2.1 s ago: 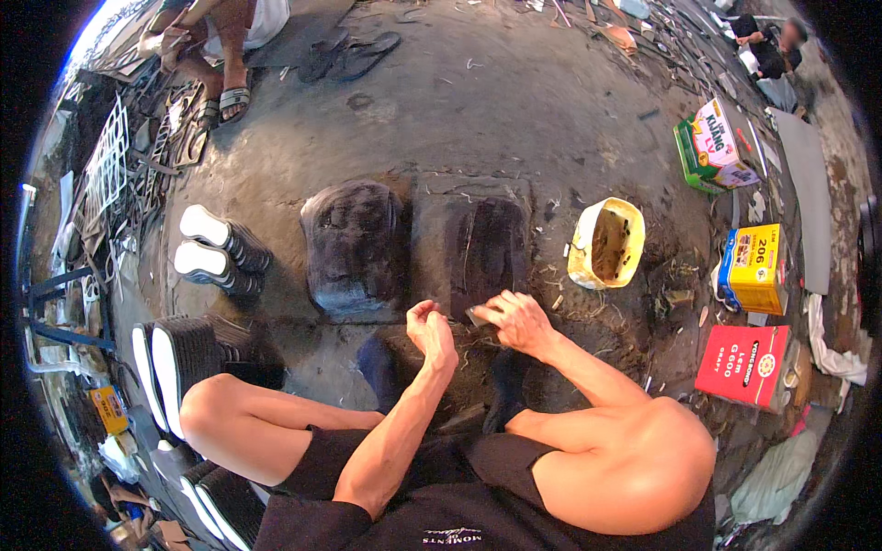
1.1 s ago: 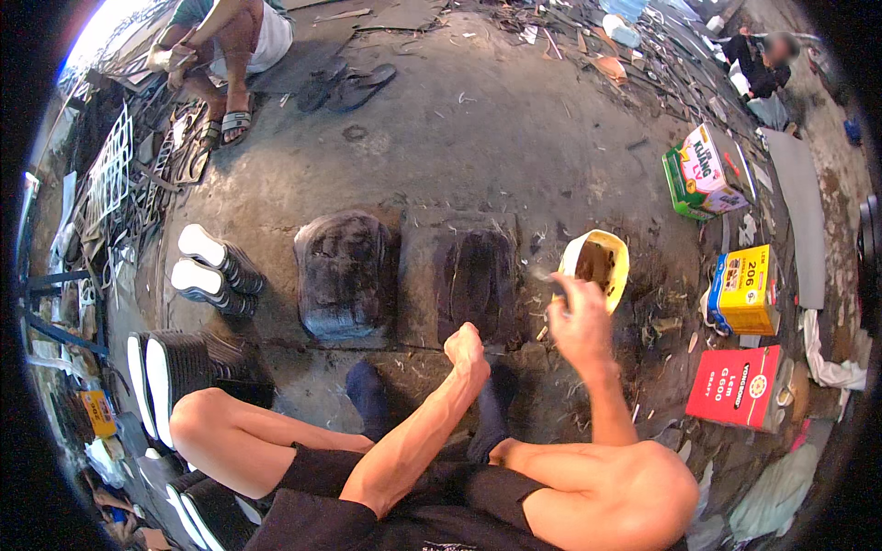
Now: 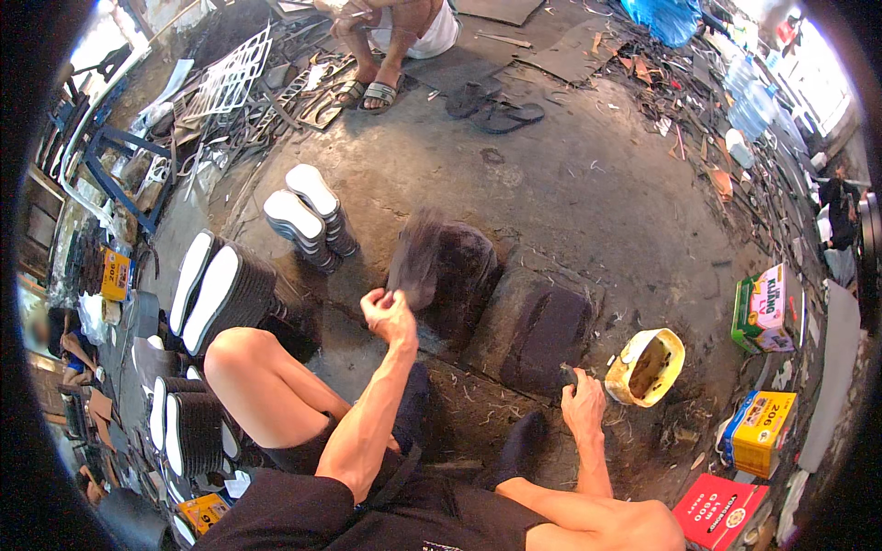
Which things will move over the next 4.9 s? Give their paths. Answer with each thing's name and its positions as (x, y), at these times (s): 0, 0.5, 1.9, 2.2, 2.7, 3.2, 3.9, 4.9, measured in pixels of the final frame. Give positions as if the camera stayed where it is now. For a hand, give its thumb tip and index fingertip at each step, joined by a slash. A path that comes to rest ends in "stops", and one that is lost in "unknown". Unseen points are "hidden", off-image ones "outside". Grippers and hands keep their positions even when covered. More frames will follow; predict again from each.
flat glue spreader: (569, 375) (666, 343) (560, 330) (528, 290) (519, 316) (550, 341) (539, 356) (511, 365)
dark rubber sheet: (416, 262) (451, 275) stops
dark rubber sheet: (547, 337) (547, 337) (537, 333) (537, 334) (537, 335) (537, 329) (546, 313) (552, 315)
left hand: (396, 292)/(380, 295) (514, 348)/(496, 324) (506, 352)/(500, 329) (508, 355)/(505, 331) (511, 366)/(494, 354) (505, 363)/(501, 347) (504, 349)/(496, 338) (478, 338)/(482, 326)
right hand: (572, 386)/(578, 369) (668, 351)/(679, 345) (568, 329)/(580, 322) (540, 301)/(535, 285) (542, 327)/(524, 317) (572, 348)/(561, 332) (561, 363)/(555, 345) (532, 374)/(521, 357)

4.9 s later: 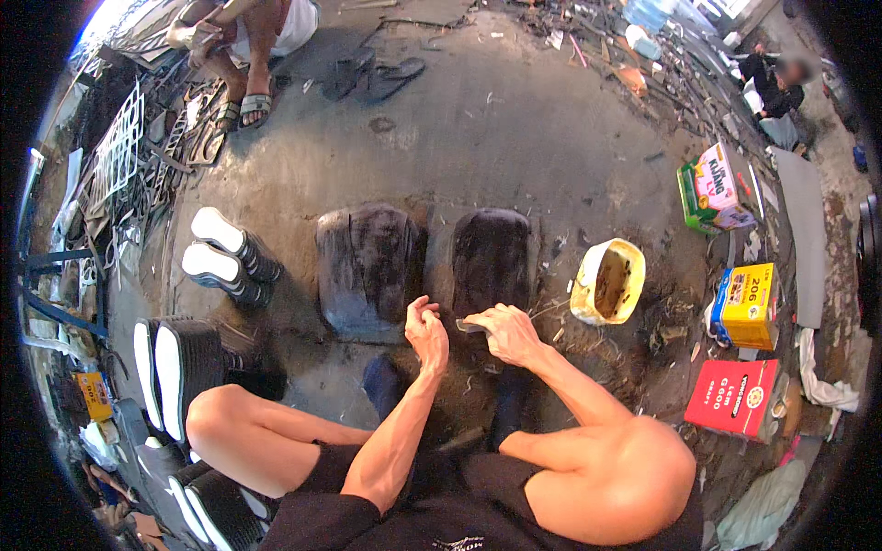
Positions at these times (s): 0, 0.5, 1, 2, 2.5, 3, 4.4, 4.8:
flat glue spreader: (470, 325) (617, 310) (639, 315) (650, 372) (645, 327) (649, 298) stops
dark rubber sheet: (491, 262) (491, 262) (452, 228) (364, 266) stops
left hand: (426, 311)/(426, 298) (471, 307)/(447, 292) (410, 256)/(400, 237) (470, 272)/(516, 264) (481, 303)/(459, 253) (477, 289)/(481, 222) (126, 442)/(133, 442) unknown
right hand: (492, 329)/(475, 316) (611, 325)/(618, 299) (648, 312)/(657, 289) (639, 349)/(643, 345) (626, 333)/(618, 334) (631, 374)/(620, 373) (619, 520)/(612, 526) (759, 317)/(740, 332)

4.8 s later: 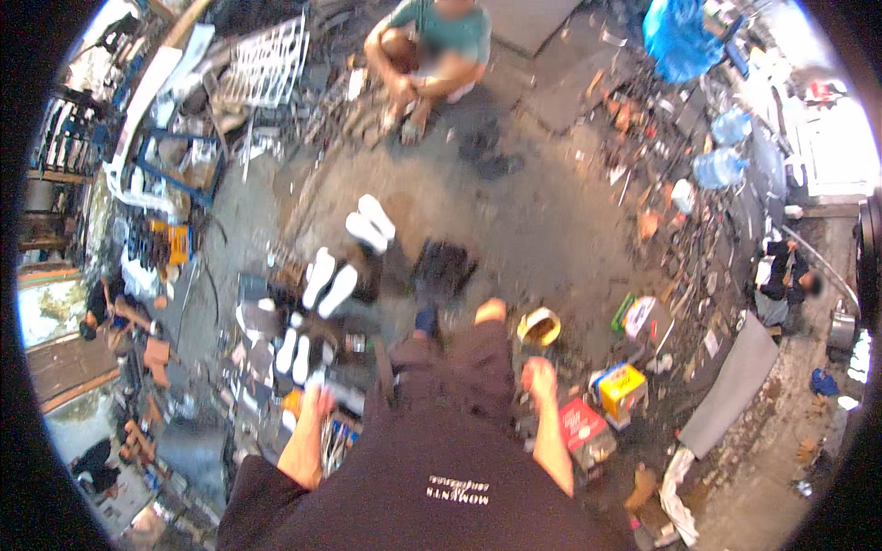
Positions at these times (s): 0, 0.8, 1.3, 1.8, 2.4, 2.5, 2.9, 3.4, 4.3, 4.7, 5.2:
left hand: (309, 376)/(317, 380) (477, 224)/(470, 227) (467, 277)/(468, 283) (467, 199)/(464, 208) (632, 161)/(635, 153) (627, 156)/(630, 149) (554, 195)/(551, 197) (582, 175)/(582, 182) (585, 232)/(586, 225) (594, 191)/(590, 174) (622, 163)/(617, 155)
right hand: (533, 364)/(529, 364) (619, 174)/(617, 179) (590, 127)/(589, 133) (526, 62)/(526, 65) (455, 64)/(453, 68) (455, 63)/(453, 67) (457, 51)/(459, 50) (404, 145)/(403, 145) (425, 98)/(418, 92) (423, 79)/(427, 81) (483, 81)/(480, 87)

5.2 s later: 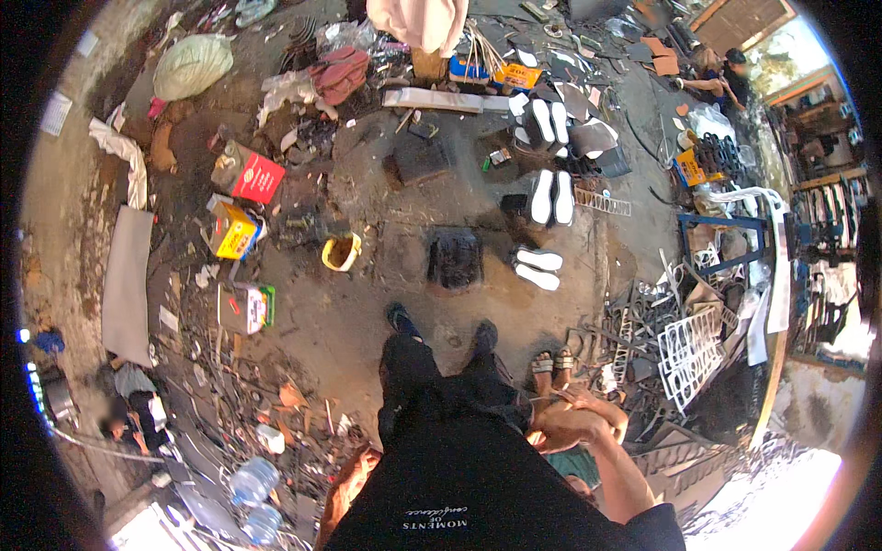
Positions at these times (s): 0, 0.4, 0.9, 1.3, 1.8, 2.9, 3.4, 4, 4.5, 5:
stack of long grey strips: (431, 101) (431, 101) (431, 101) (431, 101) (431, 101) (431, 101) (431, 101) (431, 101) (453, 100) (489, 93)
left hand: (368, 442)/(376, 446) (281, 309)/(289, 309) (424, 201)/(426, 203) (389, 131)/(389, 138) (337, 229)/(343, 237) (355, 195)/(356, 201) (379, 138)/(379, 143) (431, 138)/(422, 137) (433, 133)/(425, 131) (446, 124)/(438, 139)
right hand: (534, 444)/(532, 437) (523, 342)/(522, 347) (474, 385)/(473, 386) (566, 134)/(564, 141) (514, 196)/(517, 204) (507, 134)/(507, 140) (505, 137)/(505, 144) (480, 121)/(483, 131) (476, 116)/(480, 121) (499, 115)/(508, 126)

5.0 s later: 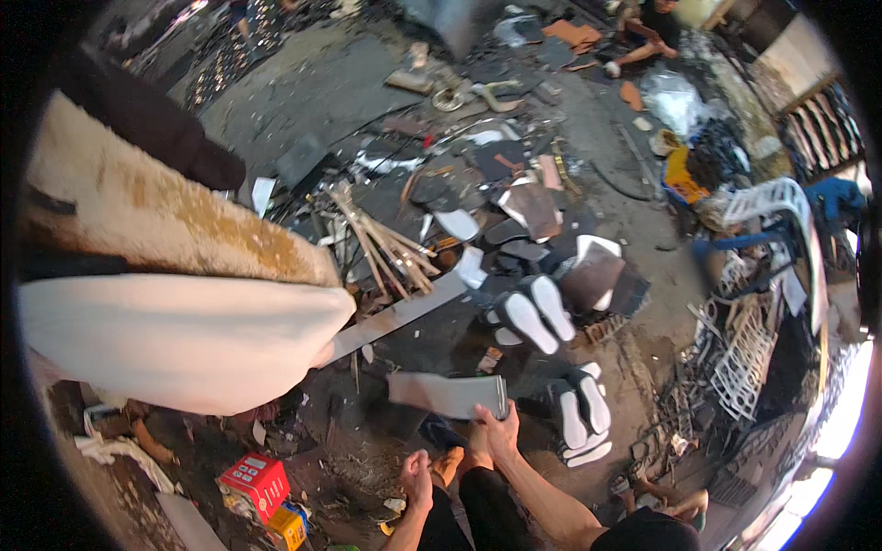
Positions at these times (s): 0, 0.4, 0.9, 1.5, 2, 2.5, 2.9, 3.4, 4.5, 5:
stack of long grey strips: (446, 394) (494, 462) (569, 530) outside hidden hidden (796, 484) (833, 364) (815, 258) (805, 260)
white foam sheets with sole cutouts: (791, 234) (791, 234) (791, 234) (791, 234) (791, 234) (791, 234) (791, 234) (791, 234) (786, 265) (802, 301)
left hand: (421, 453)/(420, 455) (377, 429)/(396, 415) (542, 538)/(530, 459) outside outside/(747, 541) unknown
right hand: (478, 410)/(493, 402) (577, 483)/(583, 462) outside/(578, 530) outside outside/(737, 550) unknown

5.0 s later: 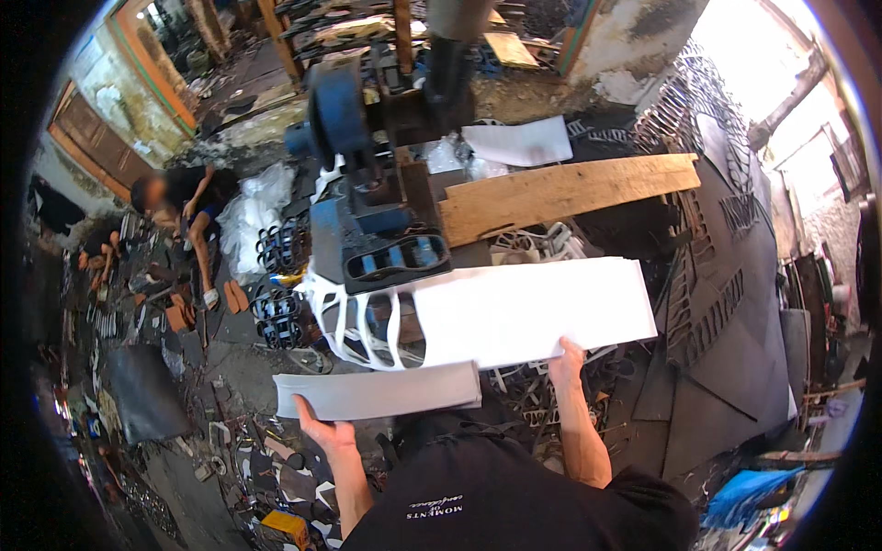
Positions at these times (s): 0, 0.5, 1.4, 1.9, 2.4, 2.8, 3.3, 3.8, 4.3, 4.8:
stack of long grey strips: (378, 393) (380, 447) (381, 478) (342, 462) (253, 464) (245, 439) (235, 427) (238, 397) (245, 424) (252, 405)
white foam sheets with sole cutouts: (489, 311) (471, 315) (605, 235) (597, 261) stops
worn rectangular cutting board: hidden hidden (396, 298) (396, 298) (409, 284) (402, 285) (436, 338) (417, 384) (396, 314) (406, 295)
left hand: (294, 397)/(304, 382) (306, 483)/(305, 465) (335, 528)/(324, 507) (295, 510)/(288, 490) (222, 493)/(221, 476) (211, 468)/(212, 454) (209, 436)/(210, 420) (204, 402)/(212, 390) (209, 431)/(217, 421) (220, 415)/(226, 405)
right hand: (558, 334)/(564, 320) (494, 345)/(509, 333) (642, 268)/(642, 267) (461, 299)/(462, 292) (431, 272)/(462, 266) (434, 280)/(460, 281) (496, 360)/(498, 346) (483, 415)/(451, 392) (426, 335)/(394, 317) (417, 301)/(417, 286)

